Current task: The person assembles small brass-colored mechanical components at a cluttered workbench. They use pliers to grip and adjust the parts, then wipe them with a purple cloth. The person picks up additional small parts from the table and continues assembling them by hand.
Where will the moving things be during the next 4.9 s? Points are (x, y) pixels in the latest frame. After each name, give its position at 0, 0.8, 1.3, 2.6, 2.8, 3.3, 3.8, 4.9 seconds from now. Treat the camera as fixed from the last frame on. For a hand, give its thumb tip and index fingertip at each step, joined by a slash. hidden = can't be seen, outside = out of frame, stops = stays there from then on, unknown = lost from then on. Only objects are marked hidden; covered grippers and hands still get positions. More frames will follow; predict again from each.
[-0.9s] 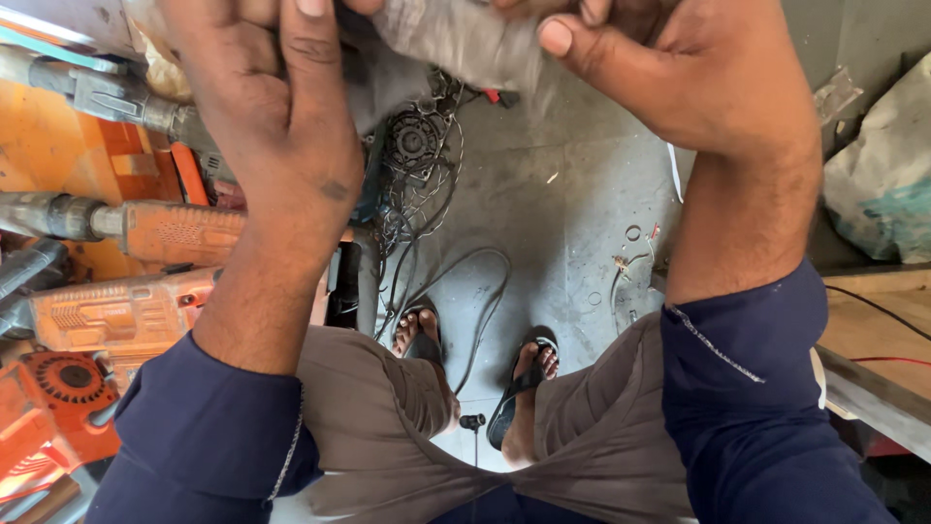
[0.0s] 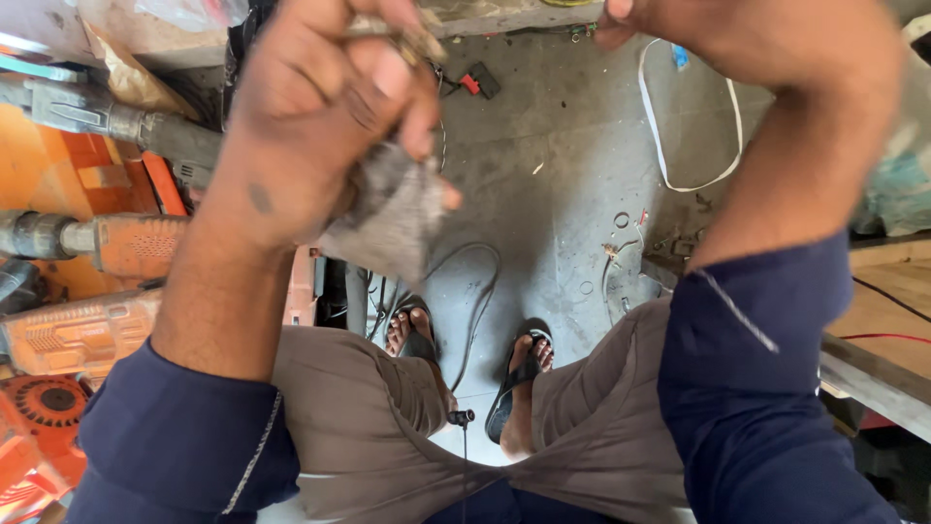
small brass component: (422, 44) (451, 69) (450, 61) (443, 85) (448, 87) (421, 49) (421, 47) (433, 75)
grey-purple cloth rag: (387, 215) (509, 167) stops
left hand: (409, 71)/(415, 42) (448, 95)/(431, 74) (448, 88)/(430, 67) (443, 112)/(428, 73) (446, 115)/(432, 79) (424, 70)/(408, 58) (421, 71)/(411, 52) (433, 94)/(423, 72)
right hand: (624, 13)/(610, 7) (438, 181)/(422, 153) (399, 135)/(399, 104) (311, 188)/(313, 144) (315, 194)/(317, 147) (316, 189)/(324, 135) (346, 189)/(359, 134) (403, 113)/(427, 54)

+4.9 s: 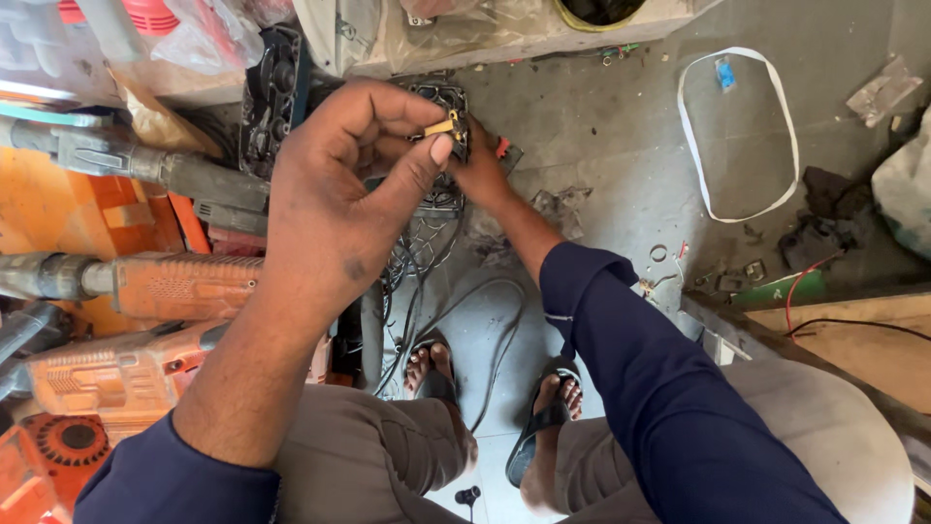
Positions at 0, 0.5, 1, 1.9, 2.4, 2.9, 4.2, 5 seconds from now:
small brass component: (444, 127) (443, 131) (452, 129) (457, 129) (459, 131) (383, 66) (400, 83) (468, 99)
dark metal gear housing: (439, 167) (440, 172) (459, 161) (561, 140) (559, 138) (555, 138) (541, 143) (486, 121)
left hand: (443, 148)/(432, 123) (443, 151)/(436, 128) (452, 149)/(447, 125) (456, 148)/(446, 123) (460, 143)/(453, 122) (374, 76)/(365, 71) (403, 104)/(392, 70) (472, 117)/(461, 94)
right hand: (424, 145)/(449, 84) (440, 129)/(434, 117) (478, 141)/(482, 132) (590, 120)/(587, 114) (591, 118)/(586, 112) (586, 120)/(589, 115) (577, 121)/(571, 115) (479, 167)/(475, 154)

